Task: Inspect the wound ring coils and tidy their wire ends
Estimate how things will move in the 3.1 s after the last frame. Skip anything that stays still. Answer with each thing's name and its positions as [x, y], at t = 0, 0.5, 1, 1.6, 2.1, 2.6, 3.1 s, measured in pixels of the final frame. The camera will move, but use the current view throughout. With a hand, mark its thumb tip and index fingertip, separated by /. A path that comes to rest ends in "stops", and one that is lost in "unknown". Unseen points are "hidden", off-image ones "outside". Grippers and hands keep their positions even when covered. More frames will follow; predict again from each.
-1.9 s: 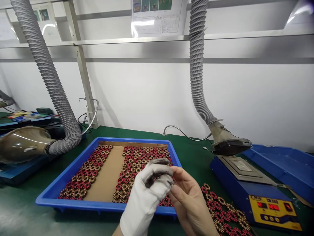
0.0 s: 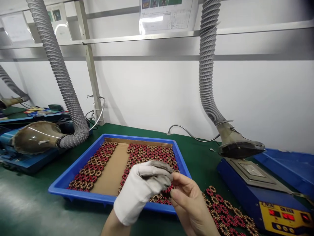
red wound ring coil: [168, 189] [175, 185] [180, 181] [175, 192] [175, 189] [172, 189] [177, 182]
left hand: [169, 181]/[172, 180] [172, 199]/[176, 172] [176, 194]/[179, 175] [172, 190]/[181, 187] [168, 187]/[172, 189] [163, 196]/[176, 179] [155, 174]/[159, 164]

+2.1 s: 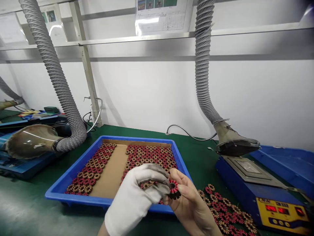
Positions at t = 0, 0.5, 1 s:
red wound ring coil: [174, 189] [171, 189] [176, 182]
left hand: [167, 188]/[171, 190] [162, 197]/[175, 179] [154, 175]/[158, 165]
right hand: [177, 186]/[179, 187] [166, 195]/[173, 180] [183, 185]/[177, 176]

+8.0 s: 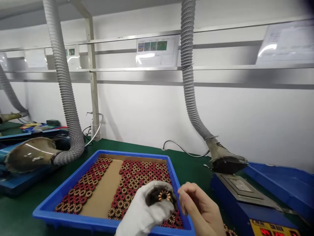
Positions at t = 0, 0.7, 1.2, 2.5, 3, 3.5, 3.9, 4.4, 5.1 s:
copper wound ring coil: [164, 197] [171, 209] [170, 211] [167, 202] [169, 204] [168, 202] [169, 201] [159, 197] [166, 208]
left hand: [173, 206]/[171, 192] [176, 220]/[172, 205] [180, 222]/[171, 200] [166, 194]/[169, 201] [166, 197]/[169, 202] [165, 195]/[169, 199] [171, 198]/[172, 196] [162, 199]/[167, 199] [179, 222]/[167, 204]
right hand: [179, 189]/[175, 198] [180, 192]/[177, 206] [181, 191]/[178, 208] [172, 197]/[173, 211] [171, 193]/[171, 210] [172, 193]/[172, 209] [175, 193]/[171, 199] [175, 195]/[174, 208] [171, 203]/[167, 208]

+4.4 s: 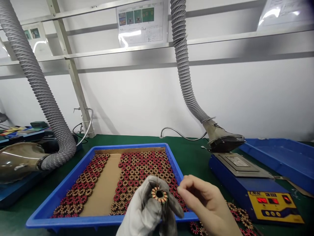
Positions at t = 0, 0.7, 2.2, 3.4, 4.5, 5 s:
copper wound ring coil: [159, 195] [169, 202] [169, 198] [170, 202] [173, 204] [168, 198]
left hand: [163, 199]/[169, 193] [185, 216]/[170, 197] [167, 189]/[172, 192] [181, 202]/[170, 194] [170, 190]/[172, 196] [171, 196]/[175, 191]
right hand: [177, 187]/[177, 201] [173, 197]/[170, 203] [172, 183]/[173, 199] [173, 195]/[175, 210] [174, 191]/[176, 207] [176, 191]/[174, 200]

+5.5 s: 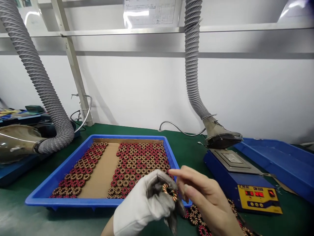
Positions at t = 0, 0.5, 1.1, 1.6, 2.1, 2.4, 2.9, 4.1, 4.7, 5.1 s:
copper wound ring coil: [170, 193] [171, 192] [164, 195] [161, 193] [158, 197] [158, 198] [154, 192] hidden [156, 191] [157, 192]
left hand: [181, 194]/[174, 191] [182, 189]/[175, 194] [164, 193]/[172, 196] [160, 190]/[170, 191] [157, 187]/[165, 190] [157, 193]/[166, 196] [154, 185]/[163, 189] [160, 187]/[166, 189] [157, 186]/[167, 192] [157, 186]/[165, 188]
right hand: [180, 185]/[168, 179] [173, 191]/[171, 195] [184, 173]/[187, 194] [176, 189]/[170, 190] [180, 183]/[176, 188] [174, 188]/[168, 192] [175, 185]/[171, 185] [170, 182]/[170, 193] [172, 187]/[167, 188] [179, 181]/[182, 199]

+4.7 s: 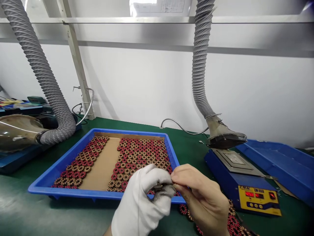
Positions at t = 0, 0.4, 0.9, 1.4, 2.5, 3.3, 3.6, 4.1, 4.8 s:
copper wound ring coil: [158, 187] [159, 189] [161, 192] [160, 193] hidden [160, 190] [167, 183] [163, 182] [159, 184]
left hand: [160, 183]/[170, 189] [160, 183]/[168, 186] [159, 185]/[168, 189] [159, 186]/[170, 190] [167, 187]/[173, 183] [161, 186]/[171, 191] [163, 175]/[171, 177] [161, 175]/[164, 174] [153, 170]/[153, 176]
right hand: [175, 185]/[171, 186] [183, 179]/[186, 197] [175, 186]/[171, 191] [176, 184]/[174, 185] [178, 172]/[186, 199] [196, 175]/[194, 178] [171, 188]/[172, 170] [167, 184]/[163, 170] [164, 188]/[163, 173]

